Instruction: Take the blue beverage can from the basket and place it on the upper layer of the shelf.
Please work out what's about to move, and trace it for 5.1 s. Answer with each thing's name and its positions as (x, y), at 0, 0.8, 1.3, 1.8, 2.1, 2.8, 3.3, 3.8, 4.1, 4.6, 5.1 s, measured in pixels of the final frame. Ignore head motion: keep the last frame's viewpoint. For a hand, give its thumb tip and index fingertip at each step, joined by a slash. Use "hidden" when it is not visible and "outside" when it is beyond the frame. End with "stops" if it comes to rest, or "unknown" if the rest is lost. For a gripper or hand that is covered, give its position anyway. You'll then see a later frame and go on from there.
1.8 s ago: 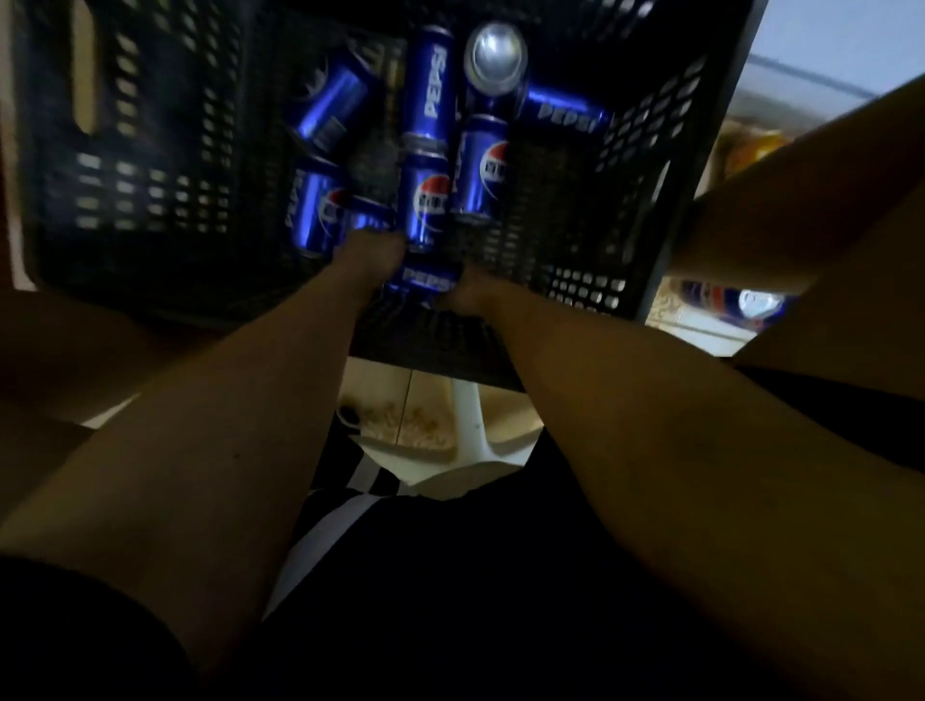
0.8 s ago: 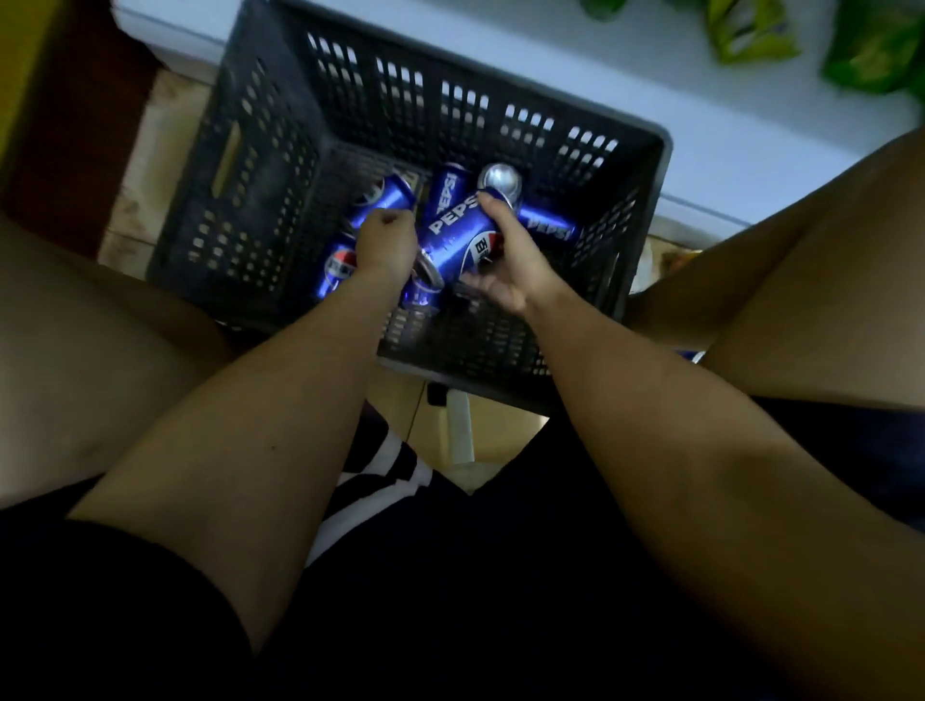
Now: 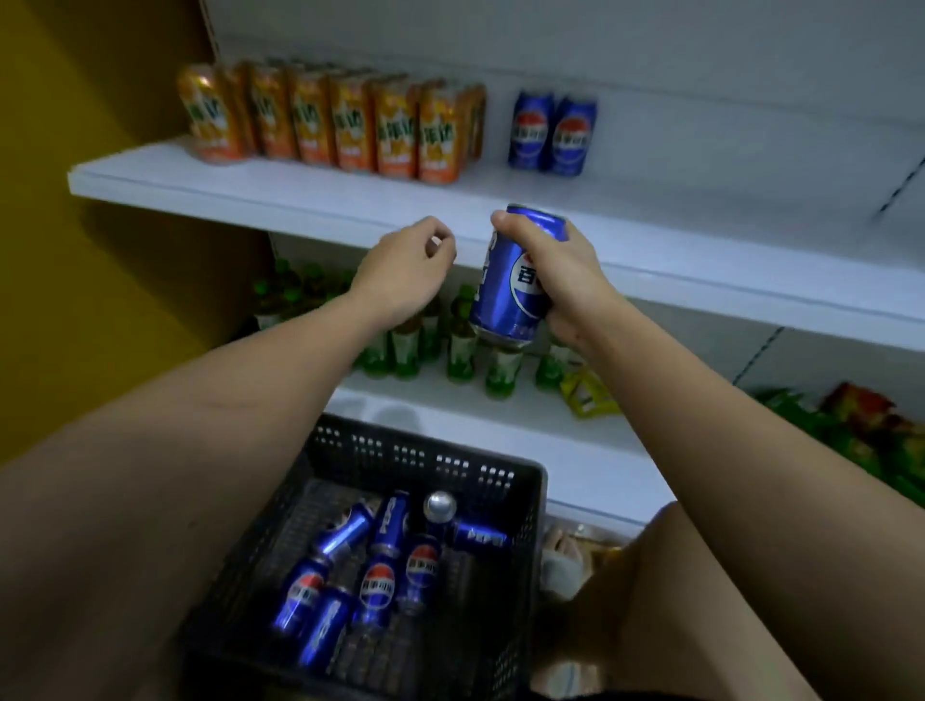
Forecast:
blue Pepsi can: (516, 278) (626, 165) (613, 140) stops
blue Pepsi can: (421, 572) (421, 572) (421, 572) (421, 572) (421, 572) (421, 572) (421, 572) (421, 572) (424, 559) (431, 566) (435, 518)
left hand: (451, 239)/(455, 246) (549, 197)/(544, 195) (551, 199)/(548, 186) (549, 199)/(546, 188) (546, 196)/(541, 188) (438, 280)/(457, 292) (387, 394)/(403, 403) (390, 537)/(397, 550) (406, 553)/(410, 568) (404, 561)/(407, 566) (404, 504)/(407, 519)
right hand: (488, 219)/(509, 228) (616, 110)/(634, 124) (602, 95)/(628, 106) (595, 130)/(632, 127) (599, 155)/(630, 158) (474, 267)/(472, 276) (405, 426)/(420, 422) (413, 560)/(431, 554) (397, 564)/(430, 574) (403, 568)/(441, 572) (407, 517)/(442, 518)

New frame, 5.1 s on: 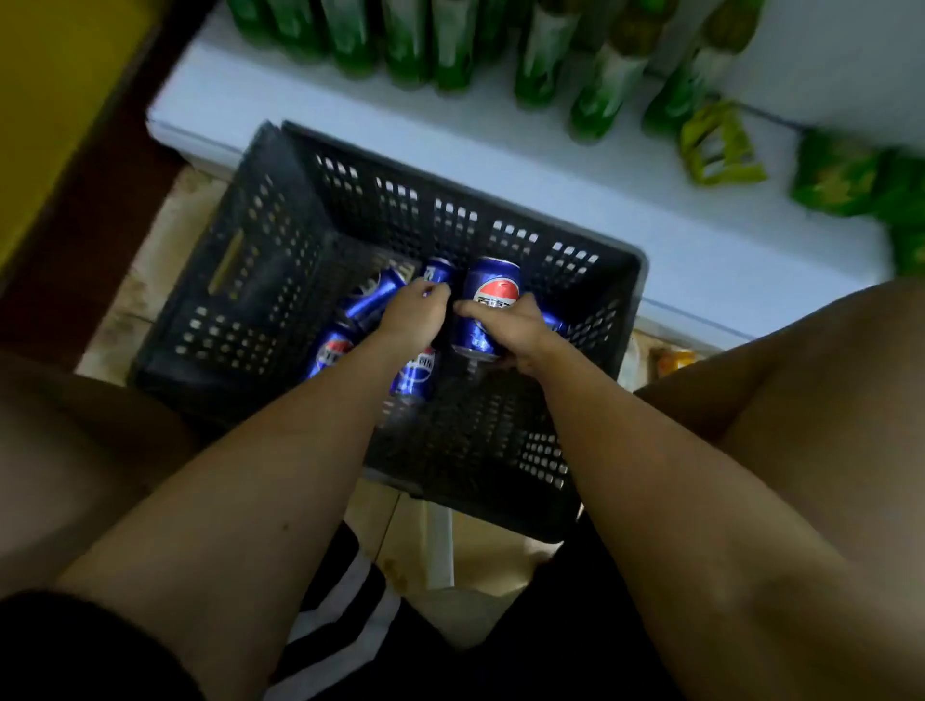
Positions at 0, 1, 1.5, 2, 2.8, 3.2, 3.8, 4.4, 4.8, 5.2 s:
blue Pepsi can: (486, 308) hidden hidden outside outside outside stops

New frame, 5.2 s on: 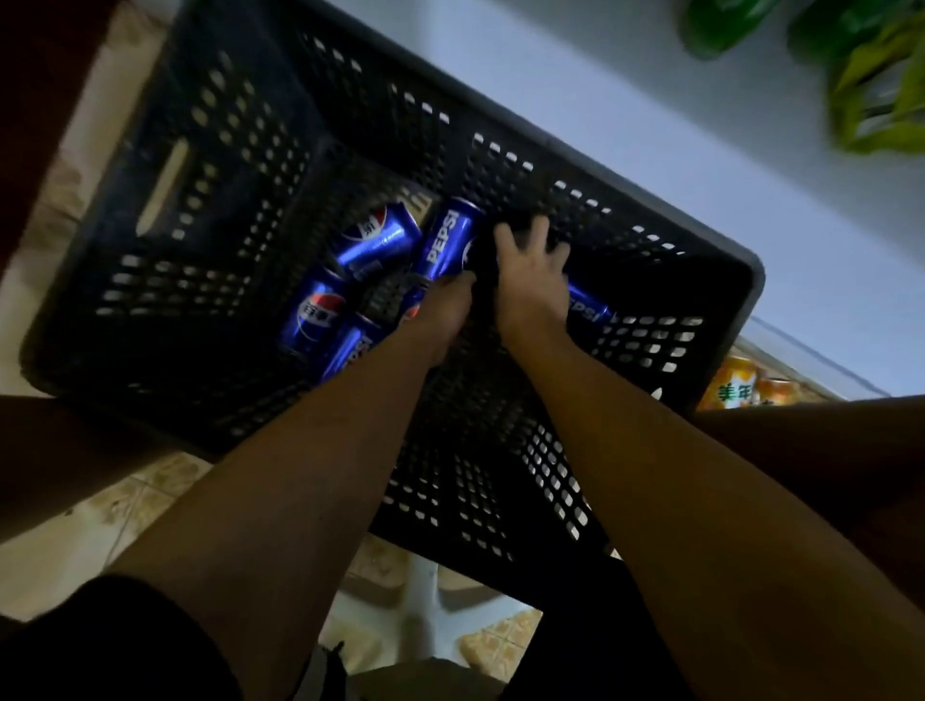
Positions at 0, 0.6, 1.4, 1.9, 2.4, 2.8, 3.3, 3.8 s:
blue Pepsi can: (517, 272) (505, 290) hidden hidden hidden hidden hidden hidden
left hand: (474, 276)/(478, 286) (452, 268)/(466, 278) unknown
right hand: (518, 289)/(506, 239) (497, 282)/(534, 283) unknown

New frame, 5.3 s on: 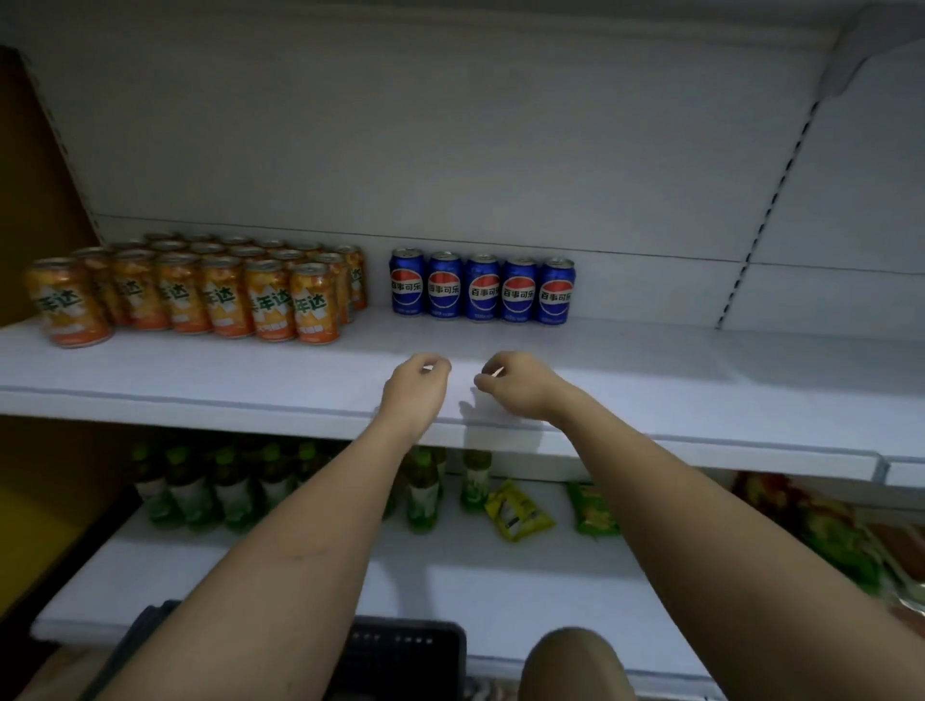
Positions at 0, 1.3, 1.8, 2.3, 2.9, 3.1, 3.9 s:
blue Pepsi can: outside outside outside outside (342, 629) (360, 564) (527, 364)
left hand: (442, 358)/(445, 355) outside outside outside (271, 625)/(277, 606) (292, 544)/(302, 520) (480, 380)/(472, 370)
right hand: (476, 377)/(485, 374) outside unknown

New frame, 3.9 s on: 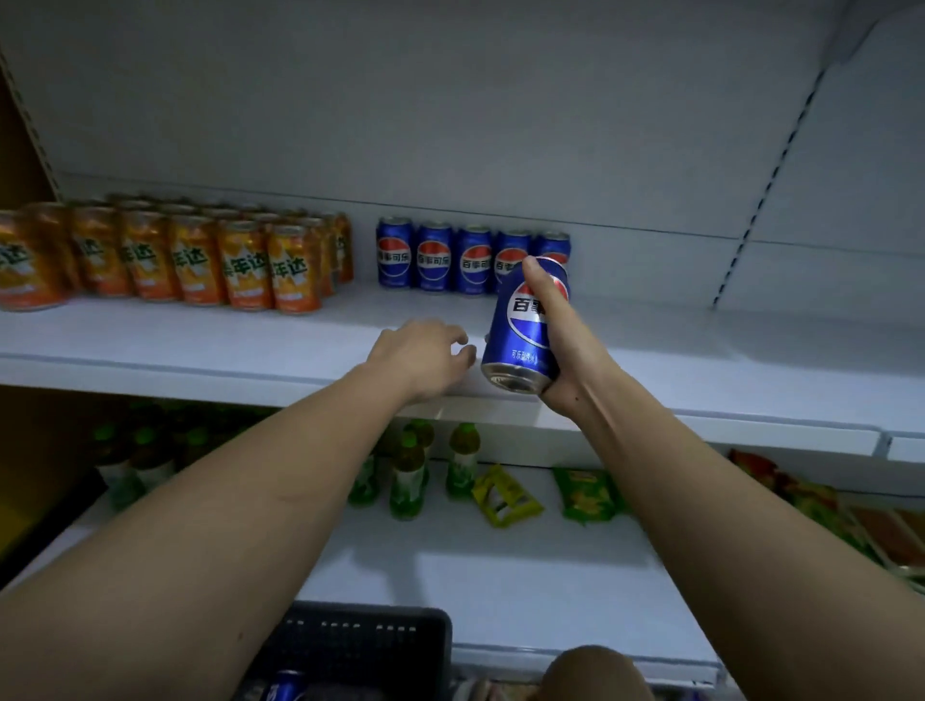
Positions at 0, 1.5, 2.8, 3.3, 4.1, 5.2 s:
blue Pepsi can: (526, 325) (589, 267) stops
left hand: (474, 346)/(465, 337) (538, 342)/(530, 324) (419, 314)/(421, 321) (204, 442)/(230, 477) outside outside
right hand: (515, 265)/(501, 306) (570, 292)/(593, 274) (475, 313)/(475, 322) (273, 493)/(295, 492) outside outside

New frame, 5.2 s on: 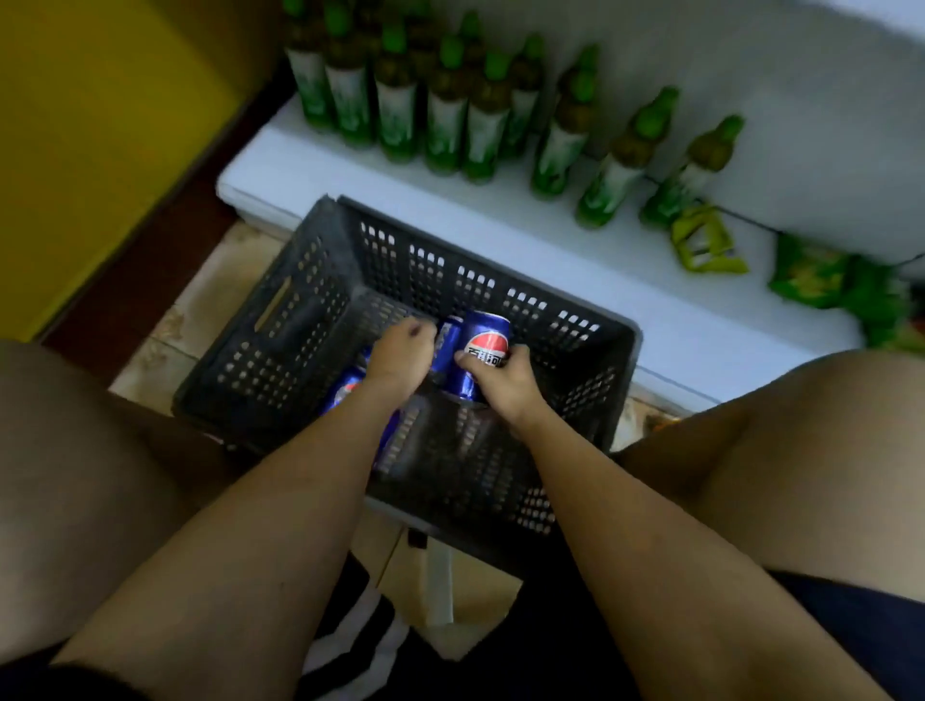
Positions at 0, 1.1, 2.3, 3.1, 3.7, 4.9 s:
blue Pepsi can: (478, 357) outside outside outside outside hidden
left hand: (426, 329)/(433, 350) outside outside outside (376, 31)/(404, 70) (360, 410)/(351, 425)
right hand: (457, 355)/(492, 351) outside outside outside (426, 77)/(453, 77) (357, 416)/(386, 429)

